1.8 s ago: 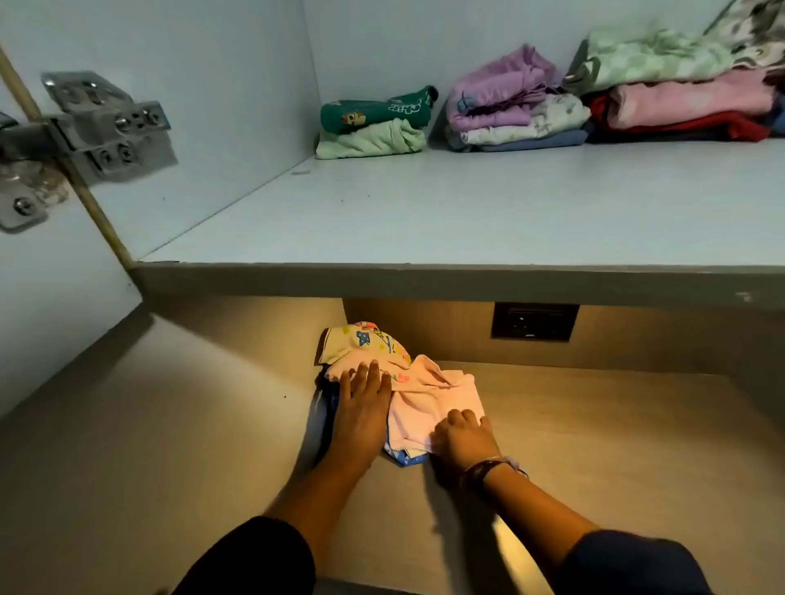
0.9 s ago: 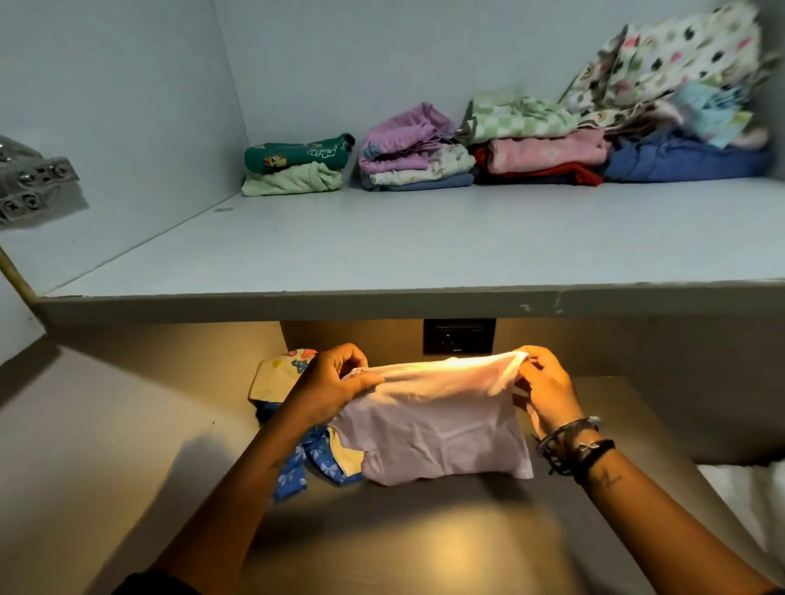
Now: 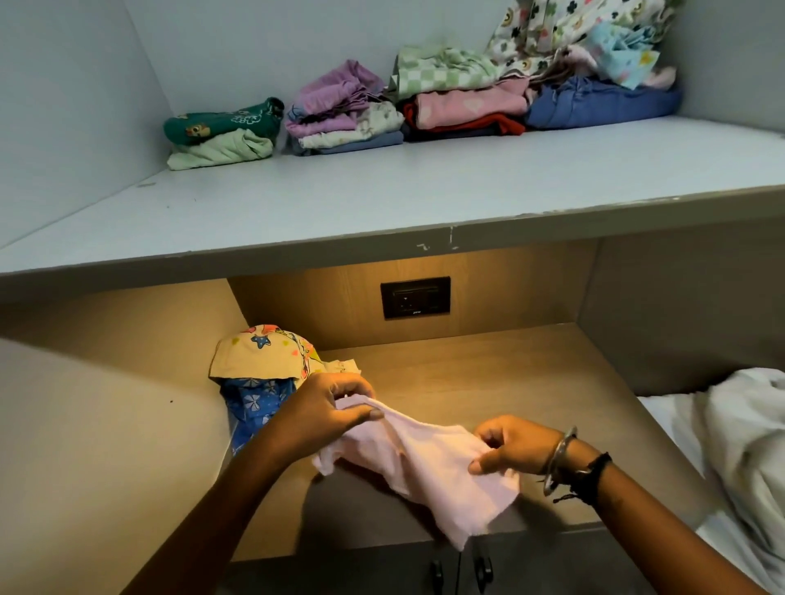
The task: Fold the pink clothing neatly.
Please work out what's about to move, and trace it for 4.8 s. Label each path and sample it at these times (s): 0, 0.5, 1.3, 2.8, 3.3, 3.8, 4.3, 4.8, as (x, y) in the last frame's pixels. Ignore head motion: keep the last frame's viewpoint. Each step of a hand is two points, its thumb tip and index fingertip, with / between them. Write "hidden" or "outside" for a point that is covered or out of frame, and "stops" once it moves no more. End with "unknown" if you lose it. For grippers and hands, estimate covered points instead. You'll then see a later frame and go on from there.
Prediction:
pale pink shirt: (423, 464) (420, 379) (452, 472) (459, 441) (451, 467) (436, 453) (446, 470) (434, 474)
left hand: (381, 412)/(375, 406) (340, 331)/(337, 337) (368, 485)/(374, 479) (427, 554)/(442, 481) (429, 456)/(433, 459) (435, 483)/(435, 434) (418, 496)/(428, 488) (394, 443)/(394, 441)
right hand: (468, 469)/(473, 466) (486, 304)/(481, 312) (538, 445)/(538, 458) (474, 551)/(468, 470) (502, 459)/(503, 466) (451, 476)/(443, 435) (500, 515)/(484, 498) (461, 441)/(469, 435)

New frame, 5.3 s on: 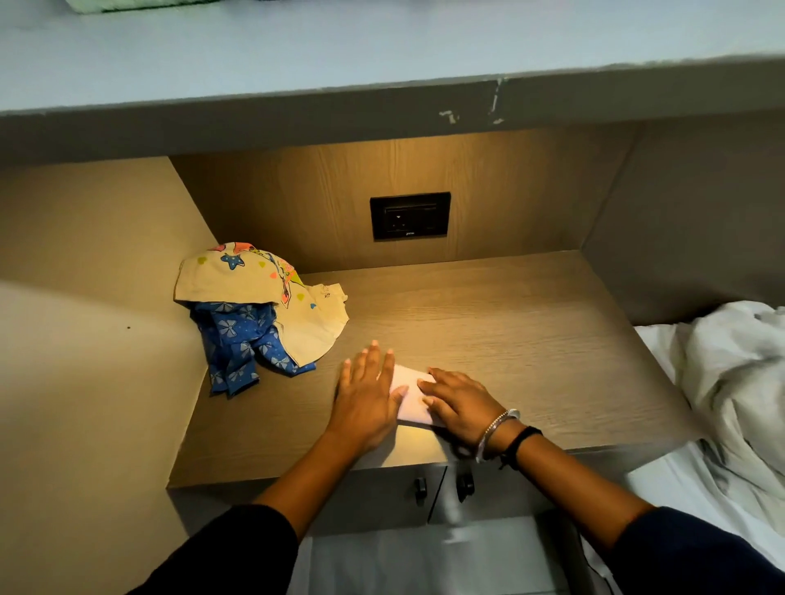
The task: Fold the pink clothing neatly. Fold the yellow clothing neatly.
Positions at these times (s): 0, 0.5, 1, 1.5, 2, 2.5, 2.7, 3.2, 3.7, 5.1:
pale pink shirt: (411, 395) (430, 394) (577, 367) (584, 375) (595, 366) stops
yellow printed shirt: (267, 290) (267, 290) (267, 290) (267, 290) (251, 279) (280, 288) (282, 289) (346, 282) (411, 294) (415, 365)
left hand: (404, 383)/(389, 346) (423, 393)/(421, 401) (577, 355)/(566, 353) (579, 390)/(583, 361) (332, 331)/(336, 284) (220, 306)/(217, 281) (214, 290)/(212, 273) (230, 227)/(242, 225) (320, 262)/(317, 259) (328, 330)/(329, 298)
right hand: (426, 400)/(420, 378) (428, 407)/(435, 402) (589, 359)/(593, 355) (596, 388)/(590, 354) (434, 347)/(435, 321) (295, 352)/(307, 351) (312, 332)/(320, 336) (419, 254)/(415, 264) (493, 239)/(500, 250) (476, 304)/(510, 282)

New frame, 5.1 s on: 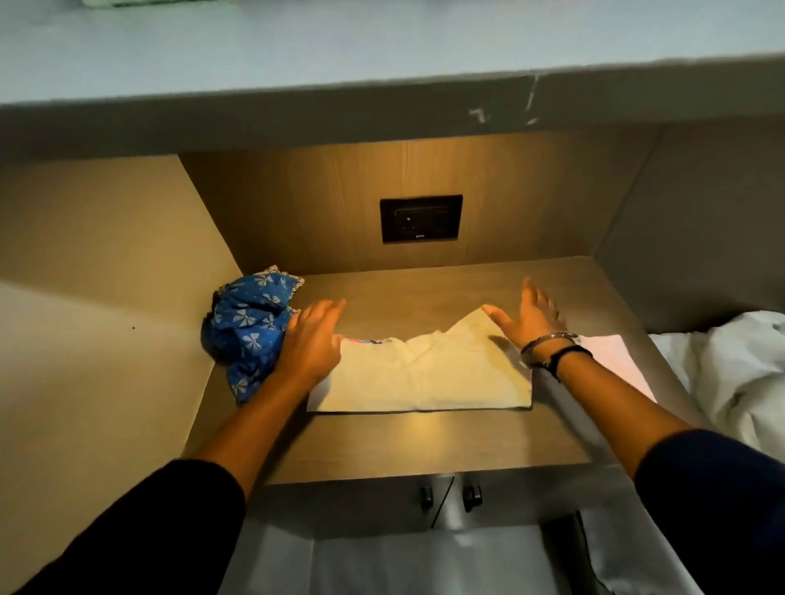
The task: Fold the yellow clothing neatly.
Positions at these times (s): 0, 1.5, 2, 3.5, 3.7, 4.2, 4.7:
yellow printed shirt: (423, 372) (452, 405) (432, 387) (406, 393) (396, 385) (405, 384) (400, 393)
left hand: (335, 334)/(337, 301) (425, 502)/(440, 485) (399, 349)/(397, 339) (383, 382)/(379, 370) (369, 373)/(362, 368) (387, 377)/(376, 343) (388, 386)/(384, 366)
right hand: (487, 311)/(522, 288) (499, 506)/(480, 484) (449, 339)/(465, 350) (407, 360)/(425, 374) (417, 388)/(419, 366) (423, 389)/(425, 358) (411, 387)/(423, 384)

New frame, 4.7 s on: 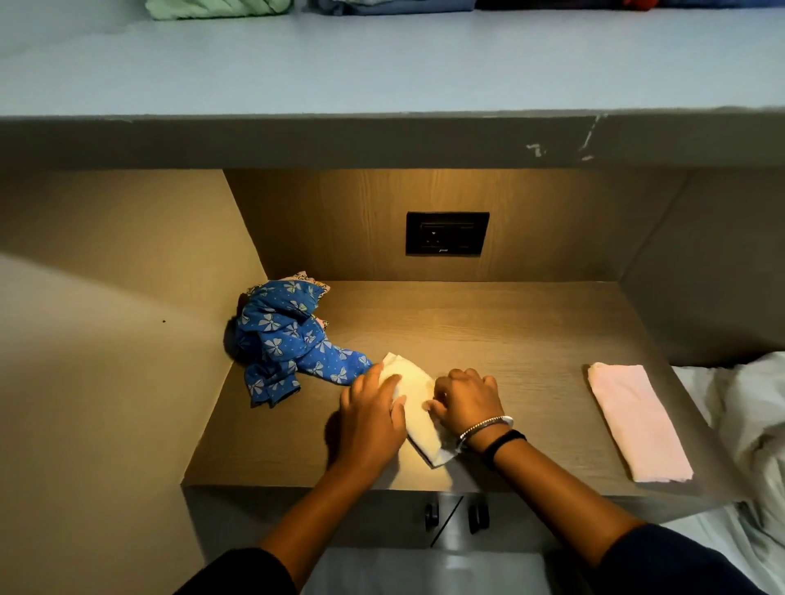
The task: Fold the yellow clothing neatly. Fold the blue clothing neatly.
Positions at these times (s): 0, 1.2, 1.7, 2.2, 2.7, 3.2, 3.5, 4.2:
yellow printed shirt: (415, 405) (659, 415) (650, 406) (658, 420) stops
blue bow-print pants: (287, 339) (287, 339) (287, 339) (303, 344) (306, 339) (409, 335) (439, 359) (434, 356)
left hand: (403, 397)/(400, 377) (620, 419)/(607, 382) (586, 420)/(586, 387) (276, 327)/(269, 289) (278, 286)/(282, 282) (461, 348)/(363, 273) (378, 352)/(393, 348) (414, 288)/(393, 315)
right hand: (425, 400)/(437, 397) (658, 418)/(667, 397) (633, 427)/(630, 402) (318, 325)/(325, 298) (305, 287)/(327, 292) (397, 242)/(401, 274) (465, 292)/(458, 289) (496, 274)/(519, 315)

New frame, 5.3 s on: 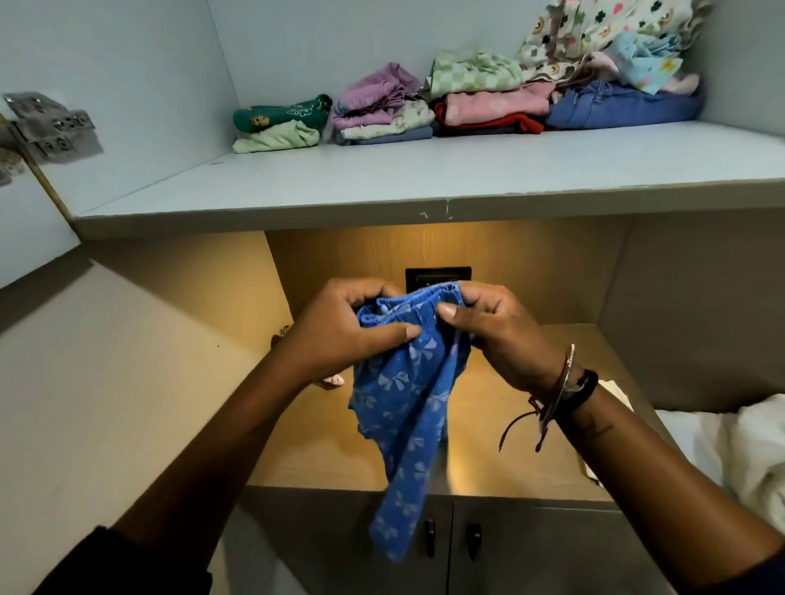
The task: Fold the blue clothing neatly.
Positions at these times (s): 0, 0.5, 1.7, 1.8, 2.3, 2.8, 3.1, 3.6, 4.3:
blue bow-print pants: (407, 395) (478, 453) (399, 427) (401, 423) (432, 420) (434, 425) (431, 427) (457, 416) (471, 421)
left hand: (415, 326)/(407, 314) (441, 320)/(435, 313) (312, 411)/(308, 412) (312, 404)/(308, 406) (434, 406)/(420, 404) (389, 402)/(381, 414) (384, 406)/(384, 409) (469, 368)/(458, 379) (472, 417)/(465, 414)
right hand: (439, 303)/(419, 302) (470, 427)/(440, 402) (385, 443)/(398, 408) (365, 467)/(383, 427) (490, 414)/(485, 404) (364, 464)/(391, 421) (364, 465)/(388, 450) (481, 428)/(474, 440) (484, 442)/(479, 433)

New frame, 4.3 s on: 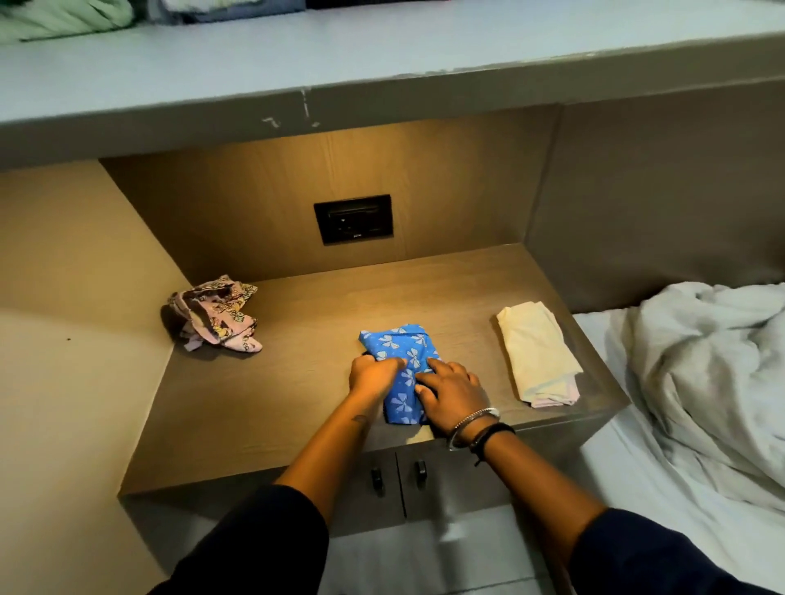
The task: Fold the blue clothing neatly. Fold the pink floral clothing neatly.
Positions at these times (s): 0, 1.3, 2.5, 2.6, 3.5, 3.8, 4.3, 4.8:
blue bow-print pants: (404, 371) (549, 348) (526, 347) stops
pink patterned shorts: (215, 315) (215, 315) (215, 315) (215, 307) (291, 340) (326, 345) (334, 287) (354, 366)
left hand: (405, 364)/(399, 361) (525, 345)/(511, 329) (278, 339)/(270, 311) (241, 350)/(236, 315) (251, 328)/(243, 307) (269, 321)/(258, 316) (264, 316)/(274, 309) (385, 432)/(392, 412)
right hand: (419, 386)/(415, 376) (576, 342)/(569, 325) (381, 325)/(388, 305) (318, 341)/(326, 316) (298, 294)/(281, 290) (371, 289)/(359, 287) (396, 296)/(378, 291) (425, 354)/(421, 349)

